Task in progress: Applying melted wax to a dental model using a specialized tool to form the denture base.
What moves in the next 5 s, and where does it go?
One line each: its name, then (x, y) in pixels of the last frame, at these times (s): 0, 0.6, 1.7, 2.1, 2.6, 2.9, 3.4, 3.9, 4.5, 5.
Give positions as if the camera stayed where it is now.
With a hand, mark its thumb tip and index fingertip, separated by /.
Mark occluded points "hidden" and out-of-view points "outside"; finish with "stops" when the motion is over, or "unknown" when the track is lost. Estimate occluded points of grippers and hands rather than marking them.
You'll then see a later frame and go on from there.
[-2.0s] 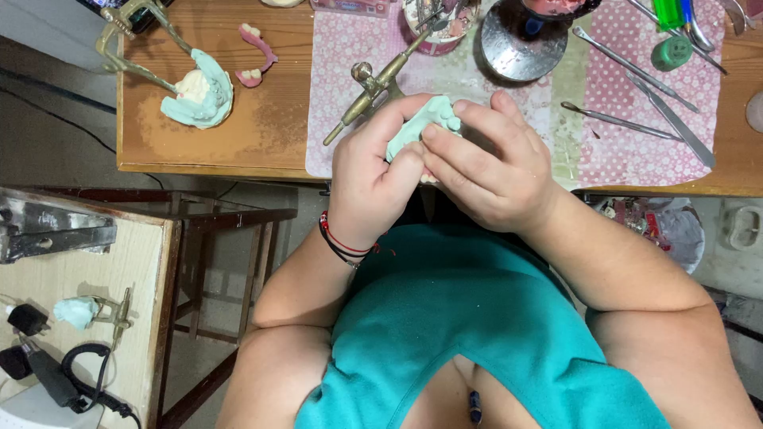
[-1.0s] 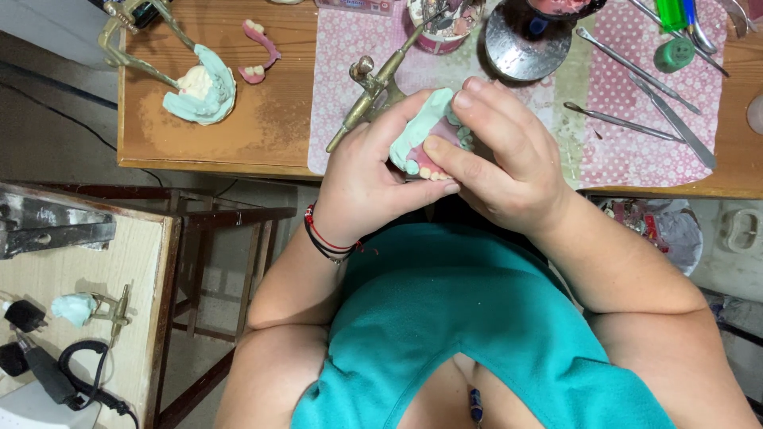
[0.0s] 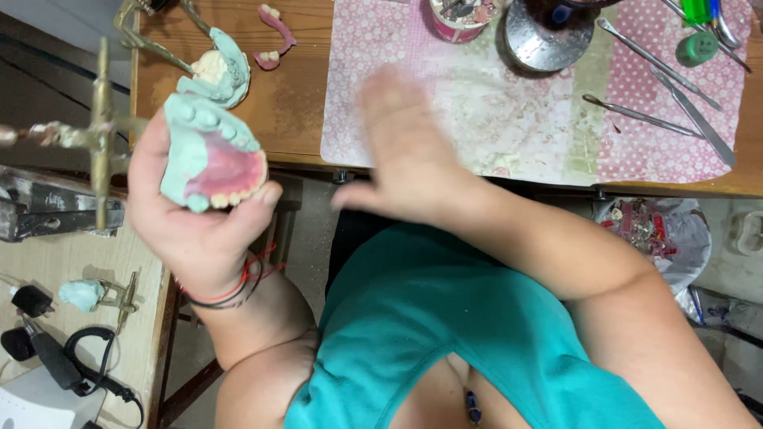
green dental model with pink wax denture on brass articulator: (212, 155) (346, 125) (468, 62) (471, 68) (476, 72) (477, 75) (474, 79) stops
double-ended metal wax spatula: (641, 117) (641, 117) (672, 60) (668, 30) stops
left hand: (269, 184)/(173, 109) (384, 164)/(334, 79) (481, 108)/(463, 13) (479, 111)/(467, 25) (488, 110)/(476, 32) (480, 114)/(475, 31) (477, 119)/(473, 36) (474, 120)/(469, 36) (479, 122)/(472, 38) (480, 123)/(474, 40)
right hand: (334, 201)/(358, 86) (566, 123)/(605, 151) (666, 46)/(642, 45) (683, 9)/(635, 12) (669, 26)/(653, 16) (672, 22)/(654, 17) (675, 21)/(652, 19) (675, 19)/(652, 20) (681, 18)/(651, 21) (686, 11)/(651, 17)

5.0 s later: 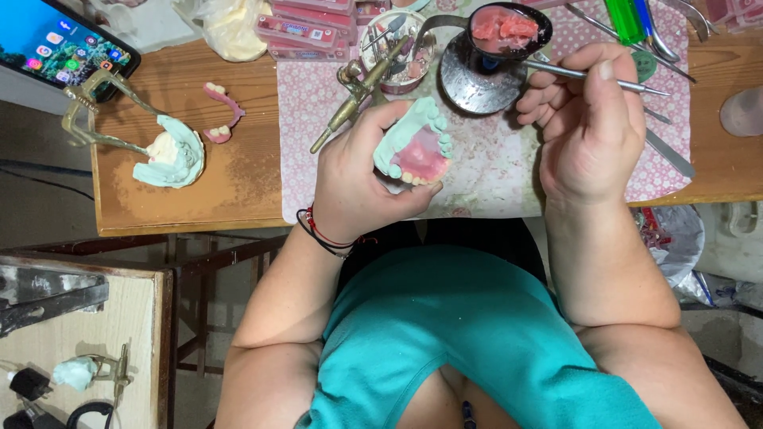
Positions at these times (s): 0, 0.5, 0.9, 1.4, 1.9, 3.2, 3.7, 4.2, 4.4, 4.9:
double-ended metal wax spatula: (590, 77) (590, 78) (591, 80) (598, 91) (619, 74) (615, 83) (627, 80) (625, 87) (626, 87) (632, 108)
right hand: (602, 61)/(574, 64) (605, 64)/(574, 64) (605, 65)/(573, 66) (618, 73)/(589, 82) (638, 64)/(618, 62) (625, 84)/(614, 71) (661, 75)/(634, 69) (644, 83)/(630, 74) (643, 86)/(631, 73) (669, 93)/(629, 96)

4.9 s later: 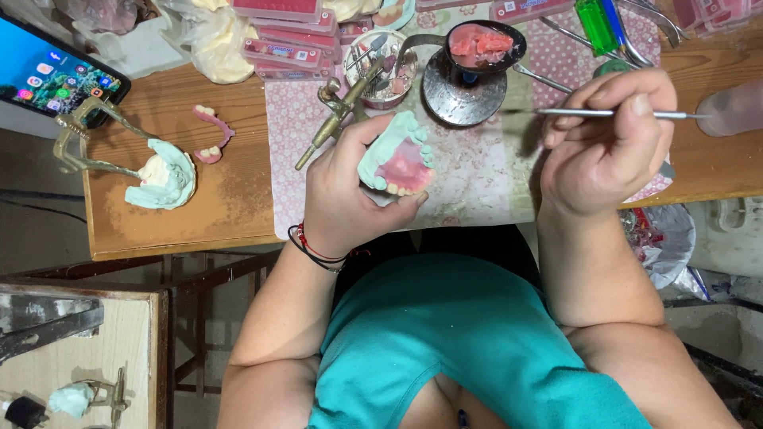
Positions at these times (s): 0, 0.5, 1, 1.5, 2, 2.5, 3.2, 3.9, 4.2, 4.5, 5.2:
double-ended metal wax spatula: (606, 113) (592, 118) (565, 119) (549, 123) (562, 122) (551, 128) (554, 125) (573, 112) (582, 116) (587, 118) (579, 119)
right hand: (638, 98)/(602, 102) (613, 94)/(580, 107) (564, 115)/(544, 102) (550, 128)/(530, 114) (565, 126)/(544, 108) (555, 132)/(535, 119) (565, 129)/(543, 113) (588, 119)/(568, 100) (599, 125)/(579, 105) (604, 126)/(585, 106) (584, 120)/(567, 110)

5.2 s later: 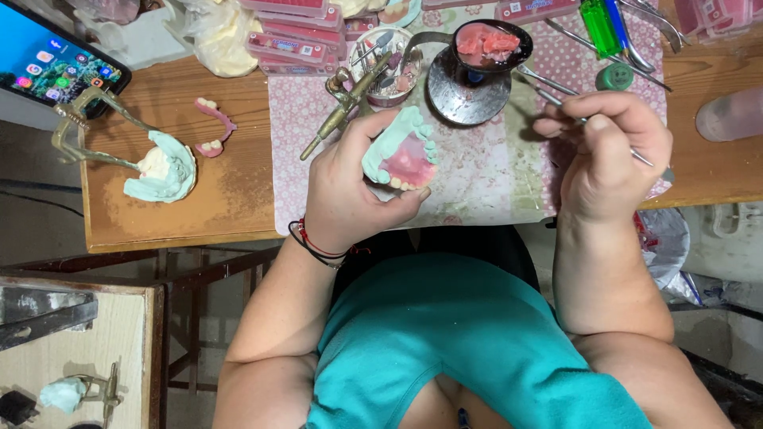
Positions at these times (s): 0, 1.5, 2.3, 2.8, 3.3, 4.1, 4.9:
green dental model with pink wax denture on brass articulator: (401, 150) (401, 150) (400, 150) (400, 151) (400, 150) (442, 163) (408, 154)
double-ended metal wax spatula: (584, 119) (541, 132) (536, 134) (512, 144) (512, 146) (514, 138) (578, 126)
left hand: (416, 187)/(394, 117) (417, 187)/(392, 116) (415, 188)/(392, 115) (415, 189)/(392, 115) (418, 189)/(393, 115) (446, 199)/(457, 127) (429, 188)/(415, 118)
right hand: (589, 121)/(573, 110) (545, 128)/(525, 124) (546, 126)/(523, 123) (519, 136)/(498, 130) (522, 141)/(503, 132) (514, 136)/(494, 127) (580, 122)/(563, 103)

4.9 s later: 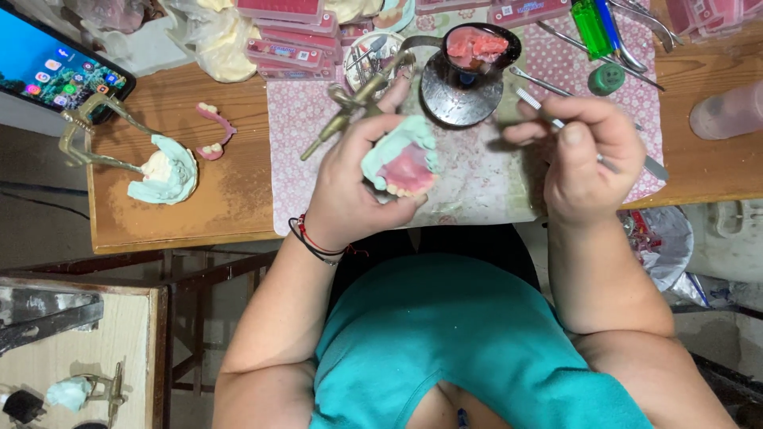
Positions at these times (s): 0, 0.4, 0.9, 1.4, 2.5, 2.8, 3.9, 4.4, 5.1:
green dental model with pink wax denture on brass articulator: (401, 157) (392, 152) (391, 152) (395, 152) (394, 153) (393, 155) (403, 159) (410, 165) (425, 179)
double-ended metal wax spatula: (565, 129) (563, 117) (570, 120) (574, 115) (590, 104) (588, 113) (587, 120) (567, 89) (572, 95)
left hand: (422, 190)/(406, 123) (414, 183)/(387, 116) (415, 182)/(384, 116) (412, 187)/(385, 114) (421, 187)/(384, 115) (416, 186)/(382, 116) (417, 188)/(400, 121) (432, 199)/(406, 125) (433, 213)/(414, 146)
right hand: (567, 125)/(551, 107) (568, 119)/(561, 109) (580, 124)/(571, 112) (587, 123)/(580, 105) (630, 133)/(606, 110) (623, 141)/(601, 114) (583, 136)/(595, 116) (582, 83)/(569, 75) (594, 92)/(579, 85)

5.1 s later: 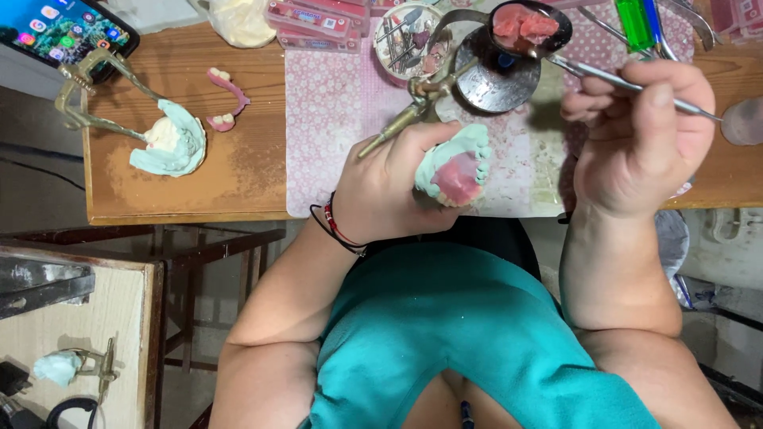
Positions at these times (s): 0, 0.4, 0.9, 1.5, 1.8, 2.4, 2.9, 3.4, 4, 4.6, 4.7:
green dental model with pink wax denture on brass articulator: (454, 164) (453, 164) (455, 164) (455, 164) (456, 164) (458, 162) (450, 152) (440, 143) (446, 147) stops
double-ended metal wax spatula: (625, 85) (585, 144) (578, 156) (559, 179) (544, 190) (553, 190) (631, 70) (637, 82) (543, 169) (540, 172) (538, 176)
left hand: (458, 201)/(448, 129) (460, 194)/(452, 131) (452, 189)/(458, 130) (449, 190)/(458, 130) (454, 167)/(459, 131) (460, 180)/(461, 128) (452, 178)/(446, 119) (451, 175)/(432, 106) (454, 169)/(445, 110) (443, 172)/(449, 112) (445, 171)/(452, 113)
right hand: (654, 82)/(632, 74) (608, 136)/(591, 134) (595, 152)/(586, 145) (560, 178)/(556, 171) (542, 184)/(534, 185) (550, 183)/(542, 186) (663, 60)/(636, 53) (662, 71)/(633, 66) (553, 165)/(530, 157) (543, 166)/(525, 160) (540, 170)/(520, 164)

